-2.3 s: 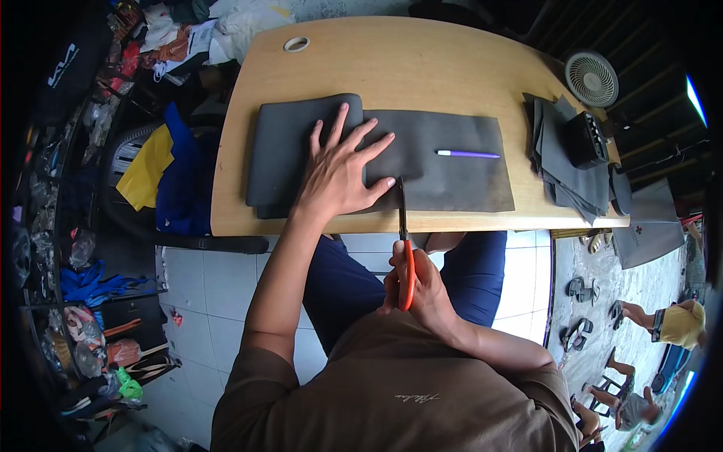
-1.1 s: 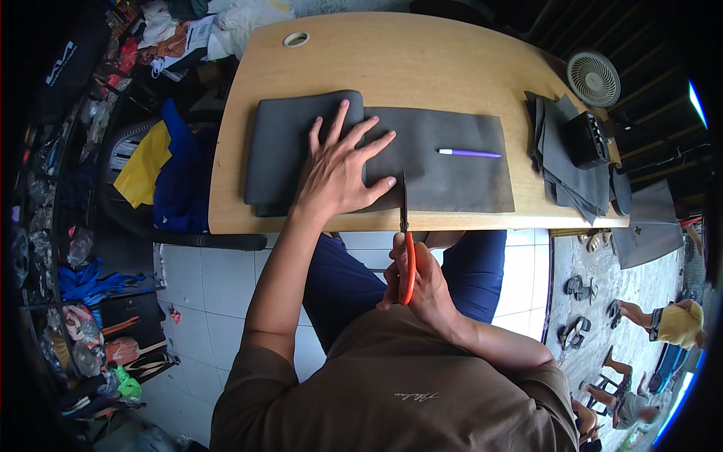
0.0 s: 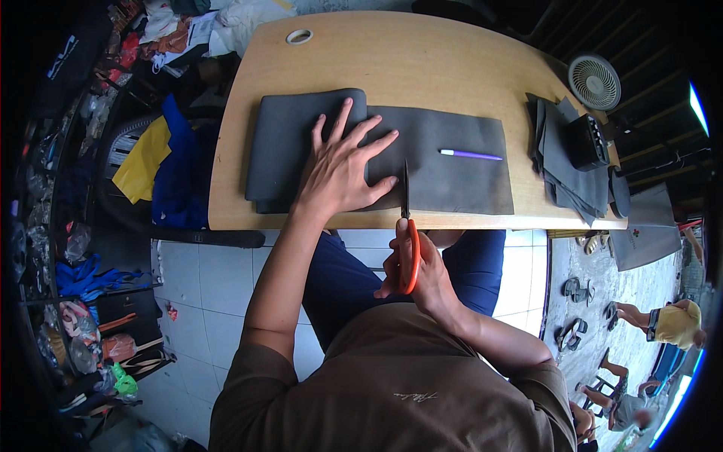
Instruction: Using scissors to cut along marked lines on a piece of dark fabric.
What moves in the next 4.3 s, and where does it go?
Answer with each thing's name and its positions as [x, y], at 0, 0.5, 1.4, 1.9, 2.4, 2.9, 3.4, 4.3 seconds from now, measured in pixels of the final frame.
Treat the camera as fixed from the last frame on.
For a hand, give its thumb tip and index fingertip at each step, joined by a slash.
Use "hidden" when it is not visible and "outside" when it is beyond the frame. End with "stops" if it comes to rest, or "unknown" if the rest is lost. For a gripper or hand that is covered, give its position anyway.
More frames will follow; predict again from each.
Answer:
orange-handled scissors: [410, 231] [410, 227] [410, 228] [412, 225] [414, 218] [415, 217] [414, 215] [414, 210]
right hand: [407, 221]/[390, 244] [404, 221]/[387, 239] [407, 219]/[390, 243] [408, 216]/[391, 240] [405, 211]/[392, 232] [409, 212]/[391, 231] [411, 212]/[392, 230] [411, 202]/[393, 224]

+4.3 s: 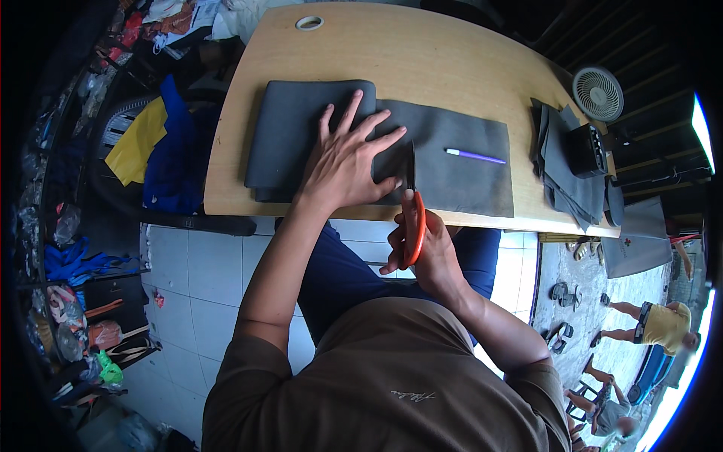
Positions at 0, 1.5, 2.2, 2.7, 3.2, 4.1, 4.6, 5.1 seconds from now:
orange-handled scissors: [417, 203] [417, 196] [420, 189] [419, 186] [418, 187] [419, 179] stops
right hand: [416, 195]/[394, 217] [383, 253]/[398, 194] [419, 175]/[395, 203] [402, 184]/[391, 208] [399, 185]/[398, 202] [411, 163]/[391, 200] [391, 178]/[394, 193] [389, 184]/[392, 194]

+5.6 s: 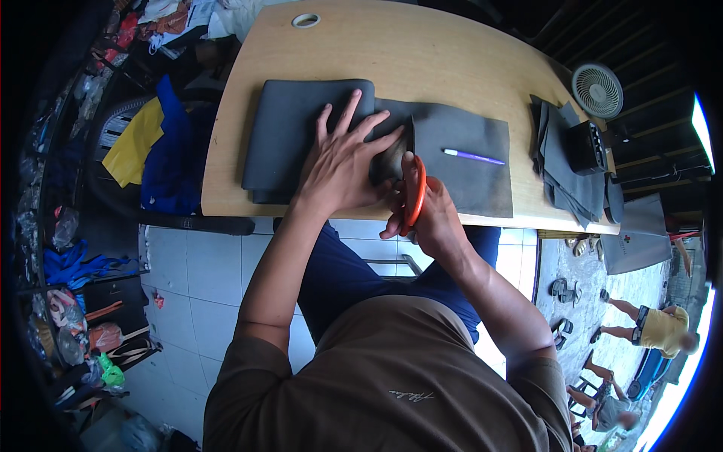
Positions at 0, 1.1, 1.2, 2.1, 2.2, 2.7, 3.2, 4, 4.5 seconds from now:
orange-handled scissors: [419, 171] [418, 168] [418, 168] [420, 160] [420, 160] [420, 159] [419, 159] [421, 153] [420, 151]
right hand: [407, 160]/[397, 193] [388, 180]/[397, 185] [395, 169]/[399, 185] [417, 139]/[396, 187] [416, 141]/[395, 187] [412, 145]/[395, 188] [398, 166]/[404, 179] [413, 133]/[397, 177] [404, 154]/[398, 180]

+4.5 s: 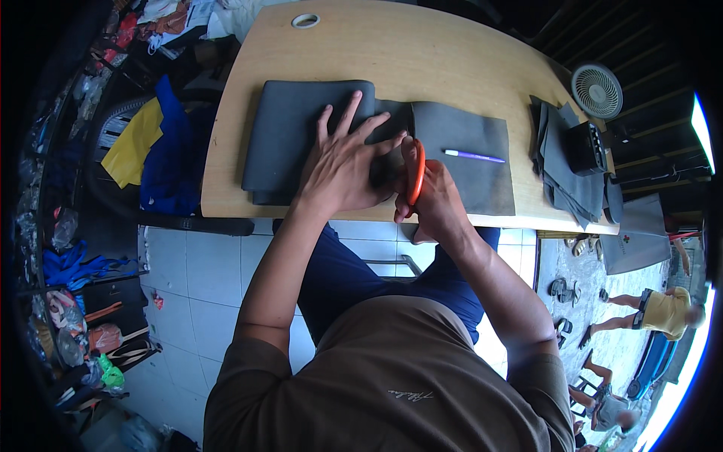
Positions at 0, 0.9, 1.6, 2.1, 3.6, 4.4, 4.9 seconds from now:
orange-handled scissors: [419, 153] [417, 147] [415, 148] [444, 120] [481, 87] [491, 88] [491, 88]
long folded strip of dark fabric: [311, 142] [311, 142] [311, 142] [311, 142] [311, 142] [351, 147] [366, 147]
left hand: [389, 180]/[400, 135] [389, 178]/[397, 136] [384, 184]/[389, 144] [387, 180]/[399, 136] [400, 184]/[413, 139] [418, 167]/[415, 110] [355, 129]/[373, 92]
right hand: [403, 156]/[397, 181] [411, 128]/[397, 175] [407, 126]/[392, 167] [432, 119]/[430, 129] [486, 92]/[484, 79] [428, 163]/[428, 134] [428, 158]/[428, 130]

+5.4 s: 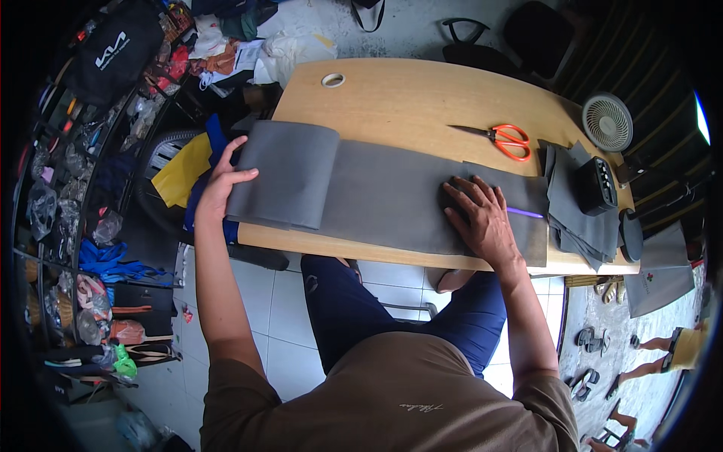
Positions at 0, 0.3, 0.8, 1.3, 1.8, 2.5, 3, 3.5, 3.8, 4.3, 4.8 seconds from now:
purple pen with white cap: [522, 212] [522, 212] [522, 212] [540, 198] [562, 216] [608, 144] [514, 200] [509, 201] [508, 202] [493, 208] [491, 210]
long folded strip of dark fabric: [339, 190] [344, 194] [354, 193] [354, 193] [352, 195] [325, 195] stops
rectangular piece of dark fabric: [512, 217] [512, 217] [512, 217] [512, 217] [508, 214] [487, 122] [448, 190] [445, 201] [442, 203] stops
left hand: [255, 169]/[247, 134] [265, 182]/[261, 138] [307, 184]/[319, 155] [412, 230]/[428, 211] [403, 222]/[415, 193] [435, 236]/[438, 203] [407, 182]/[397, 153] [400, 199]/[399, 174] [398, 207]/[398, 188] [398, 211]/[398, 187] [394, 213]/[395, 189]
right hand: [449, 209]/[448, 181] [452, 208]/[450, 181] [520, 198]/[522, 180] [539, 215]/[540, 203] [544, 219]/[556, 228] [566, 132]/[578, 147] [490, 209]/[501, 215] [483, 214]/[502, 215] [483, 215]/[503, 215] [482, 216]/[493, 201] [485, 218]/[491, 197]

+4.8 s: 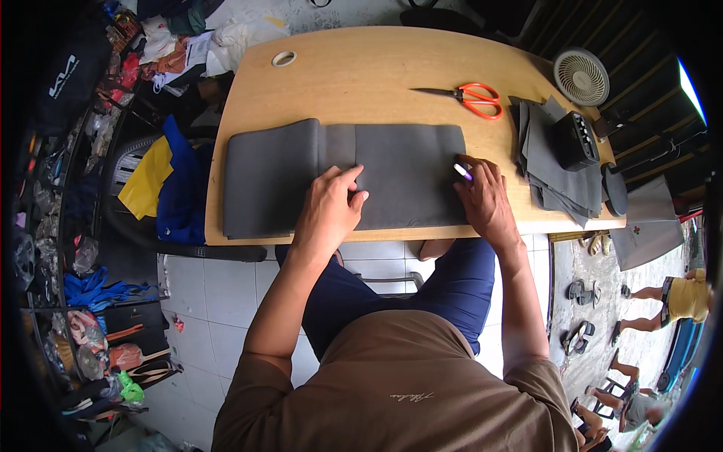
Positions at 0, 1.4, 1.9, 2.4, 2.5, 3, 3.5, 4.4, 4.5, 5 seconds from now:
purple pen with white cap: [465, 174] [467, 175] [468, 169] [477, 70] [422, 62] [385, 103] [389, 105] [388, 104] [395, 101] [398, 185]
left hand: [362, 188]/[360, 163] [359, 190]/[366, 145] stops
right hand: [459, 182]/[463, 160] [460, 183]/[466, 161] [460, 181]/[466, 160] [472, 52]/[449, 63] [423, 44]/[402, 59] [363, 104]/[364, 108] [366, 108]/[370, 117] [366, 108]/[371, 116] [372, 102]/[374, 111] [368, 203]/[367, 200]

